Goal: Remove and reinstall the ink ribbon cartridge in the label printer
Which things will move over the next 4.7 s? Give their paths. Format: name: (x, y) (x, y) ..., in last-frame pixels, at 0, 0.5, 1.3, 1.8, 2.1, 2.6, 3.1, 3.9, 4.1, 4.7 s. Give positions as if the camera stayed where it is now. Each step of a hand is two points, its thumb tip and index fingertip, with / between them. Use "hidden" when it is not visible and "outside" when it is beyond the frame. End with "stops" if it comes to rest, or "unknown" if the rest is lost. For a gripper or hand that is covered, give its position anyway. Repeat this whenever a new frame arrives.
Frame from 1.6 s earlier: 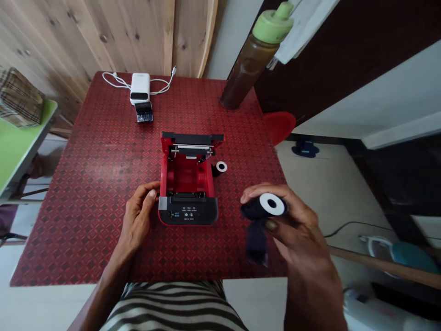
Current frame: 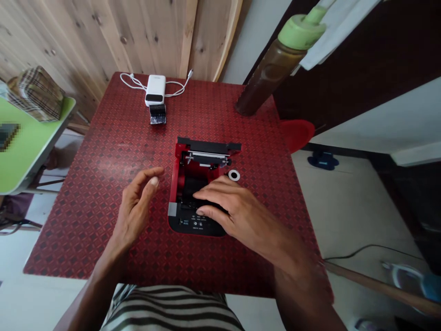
black and red label printer lid: (208, 151) (208, 152) (199, 177) (201, 178) (206, 151) stops
left hand: (158, 176)/(164, 173) (180, 125)/(187, 144) (184, 193)/(178, 166) (184, 193)/(177, 166) (172, 202)/(171, 178) (176, 202)/(173, 179) (174, 202)/(173, 179) (162, 200)/(171, 181) stops
right hand: (196, 202)/(192, 211) (207, 200)/(196, 208) (209, 216)/(200, 214) (214, 218)/(216, 195) (231, 226)/(234, 203) (221, 239)/(213, 204) (221, 238)/(214, 203) (192, 187)/(188, 188) (192, 186)/(188, 188) (203, 189)/(198, 187)

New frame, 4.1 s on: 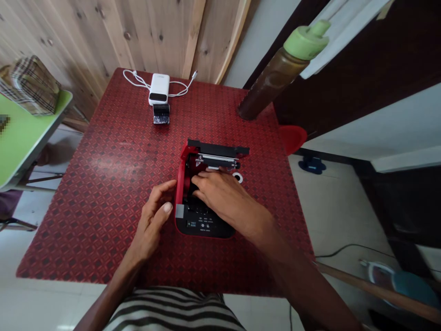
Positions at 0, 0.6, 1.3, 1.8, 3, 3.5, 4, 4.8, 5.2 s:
black ink ribbon roll with white core: (236, 177) (236, 177) (236, 177) (236, 177) (204, 187) (197, 185) (200, 192) (202, 188) (205, 191)
black ink ribbon roll with white core: (195, 187) (213, 192) (237, 208) stops
left hand: (169, 200)/(177, 182) (170, 199)/(176, 182) (170, 198)/(175, 183) (169, 199)/(175, 183) (176, 200)/(178, 185) (176, 201)/(179, 186) (176, 200)/(178, 185) (169, 189)/(174, 180) (187, 129)/(194, 147)
right hand: (196, 187)/(192, 190) (212, 191)/(207, 190) (229, 213)/(226, 203) (243, 193)/(243, 183) (205, 194)/(200, 192) (204, 185)/(193, 187) (211, 197)/(199, 205) (215, 196)/(207, 209) (222, 210)/(209, 212)

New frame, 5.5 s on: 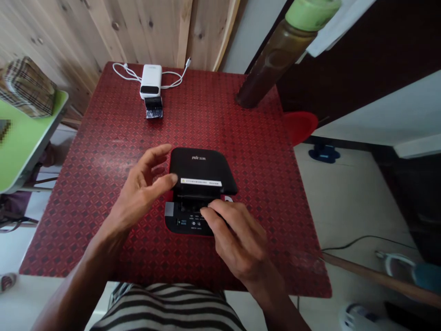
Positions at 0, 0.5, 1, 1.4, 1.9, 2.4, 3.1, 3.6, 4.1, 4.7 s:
black and red label printer lid: (201, 170) (197, 175) (197, 176) (205, 146) stops
black ink ribbon roll with white core: hidden hidden hidden hidden hidden (196, 187) (191, 188) (188, 183) (234, 182) (234, 170)
left hand: (180, 173)/(174, 150) (178, 189)/(174, 162) (177, 189)/(172, 164) (170, 204)/(169, 177) (171, 201)/(169, 176) (173, 201)/(170, 176) (167, 202)/(169, 179) stops
right hand: (217, 214)/(201, 212) (216, 213)/(204, 203) (222, 216)/(216, 196) (233, 227)/(231, 210) (231, 227)/(232, 210) (232, 228)/(233, 212) (203, 186)/(193, 183) (195, 181)/(192, 182) (232, 184)/(234, 177) (227, 173)/(230, 169)

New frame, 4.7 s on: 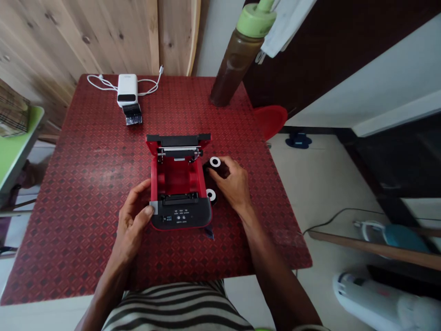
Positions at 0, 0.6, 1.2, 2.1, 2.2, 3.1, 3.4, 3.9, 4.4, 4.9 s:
black and red label printer lid: (178, 144) (178, 144) (178, 144) (178, 144) (178, 144) (178, 144) (178, 144) (178, 144) (178, 144) (183, 158)
black ink ribbon roll with white core: (210, 195) (210, 195) (237, 193) (177, 182) (177, 182) (174, 185) (176, 184) (176, 185) (176, 184) (178, 188)
left hand: (151, 204)/(151, 181) (152, 204)/(152, 181) (152, 203)/(152, 181) (153, 204)/(154, 184) (153, 203)/(154, 184) (154, 203)/(154, 184) (154, 204)/(154, 184) (153, 203)/(154, 184) (143, 182)/(148, 167) (155, 150)/(146, 152)
right hand: (208, 169)/(211, 165) (222, 191)/(219, 182) (229, 201)/(226, 189) (181, 183)/(174, 187) (182, 182)/(175, 187) (180, 188)/(172, 194) (184, 197)/(183, 212) (186, 191)/(190, 209) (192, 196)/(185, 202) (201, 206)/(185, 207)

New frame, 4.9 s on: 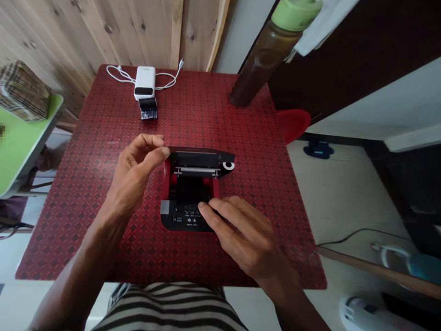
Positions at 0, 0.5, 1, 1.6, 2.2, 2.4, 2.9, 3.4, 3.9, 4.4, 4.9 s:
black and red label printer lid: (200, 158) (192, 174) (193, 173) (197, 144) stops
black ink ribbon roll with white core: (191, 188) hidden hidden hidden (189, 177) (189, 177) (189, 177) (189, 177) (186, 181) (190, 179) (243, 191)
left hand: (172, 148)/(161, 148) (173, 193)/(170, 166) (172, 192)/(169, 167) (167, 199)/(165, 177) (167, 200)/(166, 178) (166, 202)/(165, 179) stops
right hand: (215, 211)/(197, 209) (211, 210)/(198, 213) (208, 214)/(201, 197) (216, 226)/(221, 205) (223, 223)/(224, 204) (224, 195)/(212, 184) (207, 173)/(204, 172) (198, 185)/(192, 192) (191, 180)/(187, 182) (190, 181)/(190, 181) (235, 198)/(238, 188)

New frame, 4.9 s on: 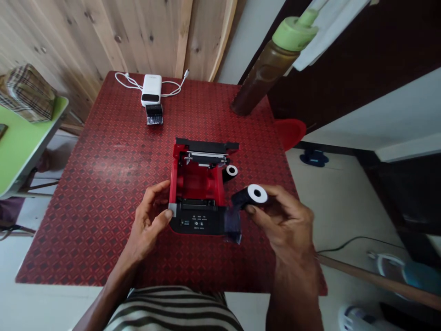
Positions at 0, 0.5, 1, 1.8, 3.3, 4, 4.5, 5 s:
black and red label printer lid: (206, 151) (206, 151) (206, 151) (206, 151) (206, 151) (210, 164) (199, 177) (200, 178)
black ink ribbon roll with white core: (229, 173) (229, 173) (229, 173) (244, 199) (192, 190) (202, 195) hidden hidden
black ink ribbon roll with white core: (249, 197) (229, 209) (228, 211) hidden hidden hidden hidden hidden
left hand: (173, 206)/(172, 184) (170, 207)/(171, 183) (170, 206)/(172, 182) (172, 208)/(172, 184) (173, 209)/(172, 186) (184, 145)/(182, 157) (185, 191)/(174, 170) (185, 191)/(178, 171)
right hand: (241, 203)/(244, 193) (228, 214)/(222, 209) (247, 198)/(243, 185) (237, 207)/(236, 189) (199, 205)/(189, 209) (219, 209)/(204, 212) (216, 214)/(204, 214) (224, 212)/(217, 198)

